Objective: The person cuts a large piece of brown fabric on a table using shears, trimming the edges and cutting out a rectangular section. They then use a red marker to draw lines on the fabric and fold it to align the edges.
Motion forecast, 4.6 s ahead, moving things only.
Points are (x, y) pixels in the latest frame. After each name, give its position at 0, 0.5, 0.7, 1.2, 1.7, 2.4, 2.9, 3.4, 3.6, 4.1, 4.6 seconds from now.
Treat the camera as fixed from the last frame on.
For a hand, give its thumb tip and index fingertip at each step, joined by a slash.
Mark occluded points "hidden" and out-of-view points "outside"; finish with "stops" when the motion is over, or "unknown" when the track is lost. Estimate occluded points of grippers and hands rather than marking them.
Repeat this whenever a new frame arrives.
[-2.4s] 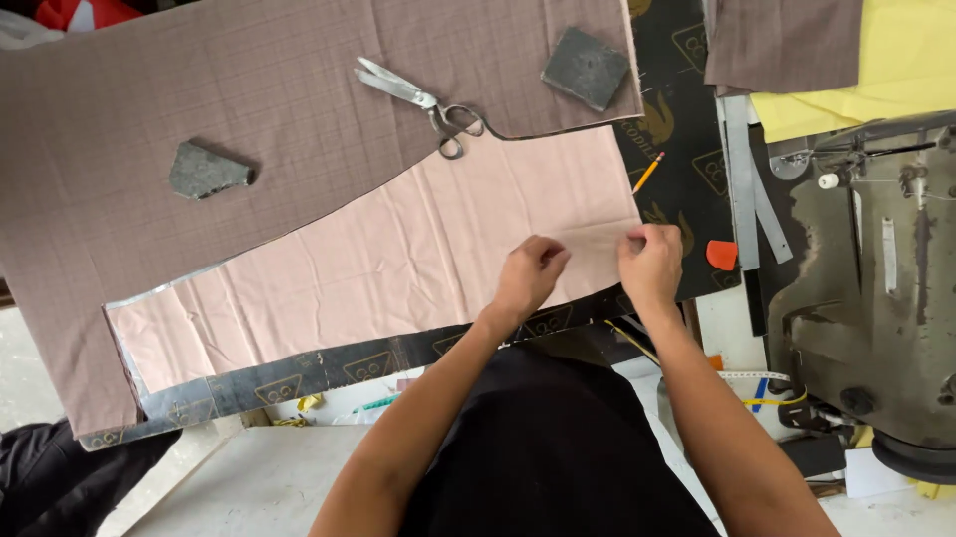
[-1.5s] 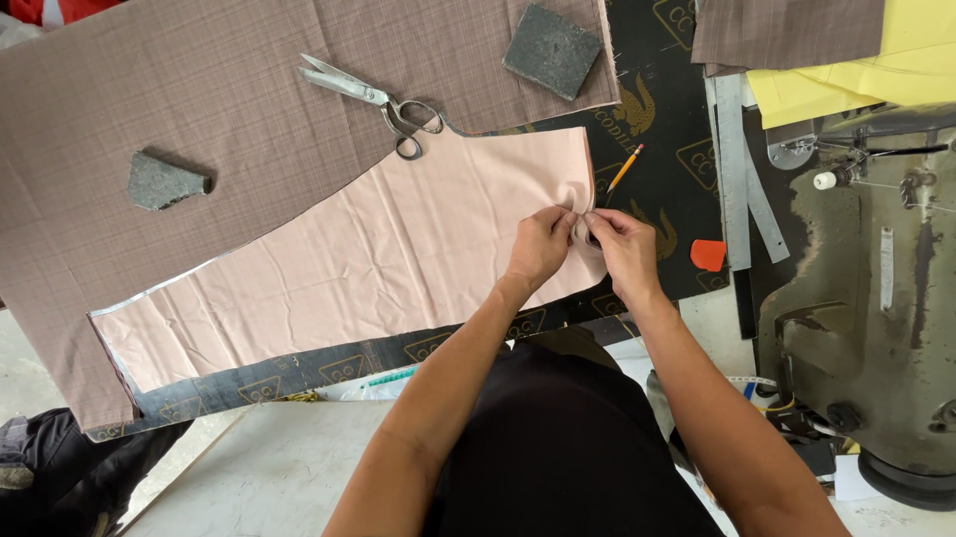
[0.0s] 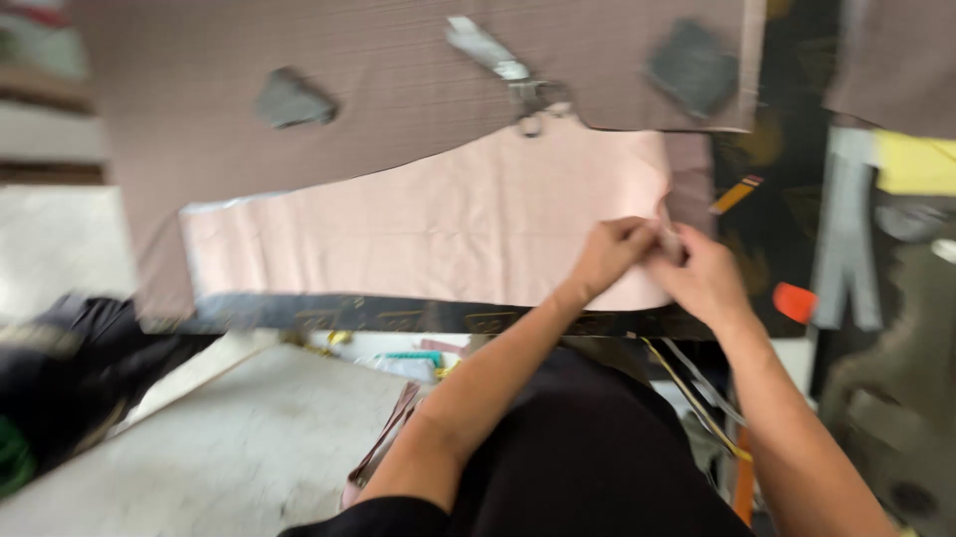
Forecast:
light pink trouser-shaped fabric piece: (448, 224) (509, 224) (494, 158) (381, 228) (428, 225) (481, 226) (787, 185) hidden hidden hidden (893, 101)
mauve trouser-shaped fabric piece: (689, 176) (689, 176) (689, 176) (689, 176) (689, 176) (689, 176) (689, 176) (473, 233) (490, 226) (399, 235) (516, 231)
left hand: (657, 223)/(660, 227) (328, 256)/(359, 246) (174, 218)/(197, 200) (88, 283)/(119, 267) (462, 282)/(459, 257) (442, 235)/(439, 222) (315, 282)/(306, 277) (250, 273)/(230, 296) (229, 275)/(239, 279) (186, 249)/(194, 272) (427, 256)/(402, 239)

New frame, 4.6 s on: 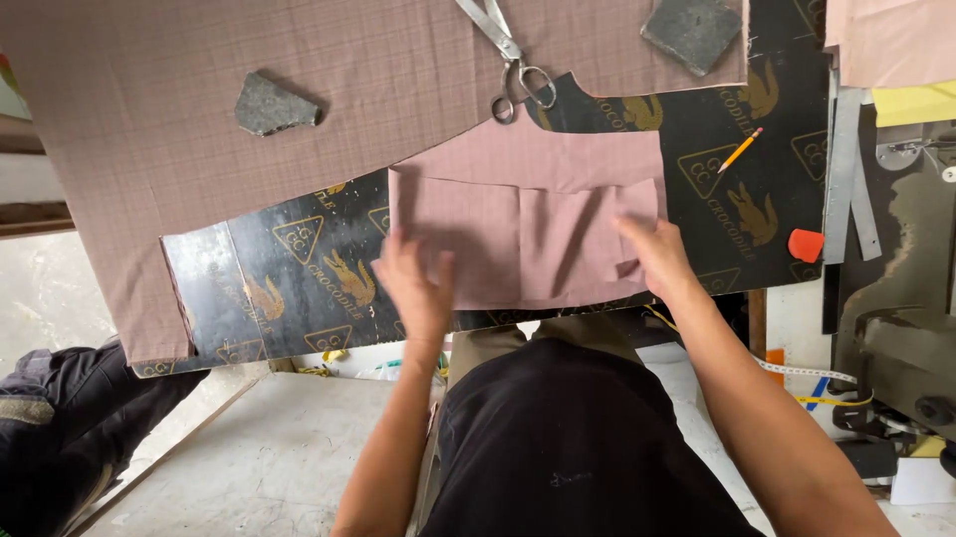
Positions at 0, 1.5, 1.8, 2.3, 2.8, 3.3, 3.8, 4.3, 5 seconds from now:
mauve trouser-shaped fabric piece: (526, 216) (473, 233) stops
yellow pencil: (739, 149) (684, 177) (508, 292) (499, 296) (503, 298) (654, 298) (542, 292) (592, 288) (741, 200)
left hand: (447, 254)/(421, 239) (363, 250)/(350, 227) (482, 291)/(490, 260) (486, 301)/(494, 262) (483, 301)/(494, 262) (315, 266)/(277, 252) (480, 288)/(478, 259) (316, 277)/(294, 263) (228, 286)/(225, 278)
right hand: (608, 218)/(617, 217) (691, 189)/(687, 173) (505, 293)/(499, 289) (493, 291)/(489, 294) (495, 292)/(491, 297) (652, 283)/(637, 284) (526, 291)/(520, 285) (583, 291)/(570, 288) (742, 207)/(755, 187)

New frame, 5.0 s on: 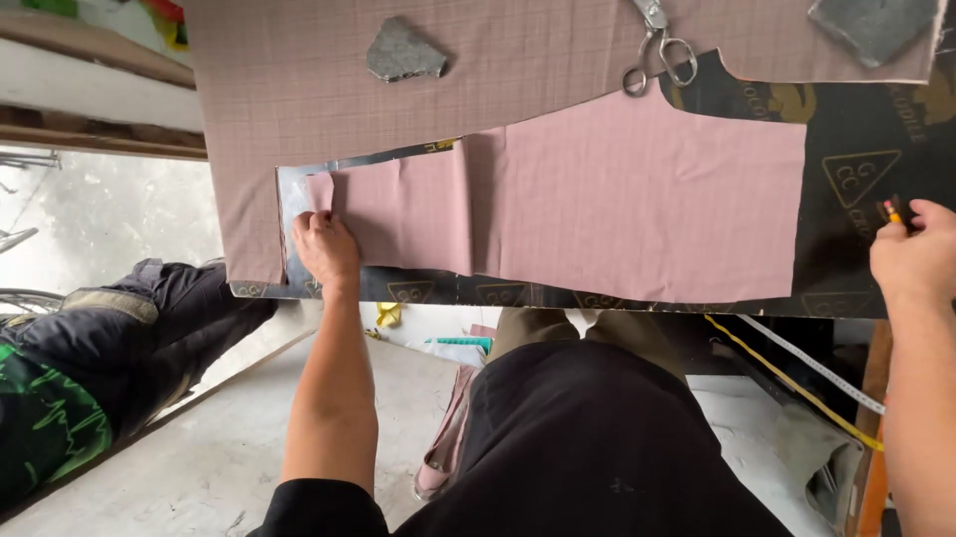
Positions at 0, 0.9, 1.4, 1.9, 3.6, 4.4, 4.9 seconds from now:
mauve trouser-shaped fabric piece: (575, 201) (630, 202) (633, 204) (642, 194) hidden outside outside
yellow pencil: (893, 215) outside stops
irregular gray stone weight: (403, 52) (403, 52) (403, 52) (403, 52) (403, 52) (542, 20) outside
square dark stone weight: (874, 25) (874, 25) (874, 25) (874, 25) (874, 25) outside outside
left hand: (330, 219)/(329, 212) (674, 228)/(672, 202) (489, 189)/(484, 200) (490, 196)/(482, 206) (527, 180)/(512, 165) (600, 32)/outside outside
right hand: (896, 222)/(916, 201) (753, 203)/(748, 213) (779, 210)/(796, 198) (893, 234)/(895, 226) (955, 41)/outside outside outside

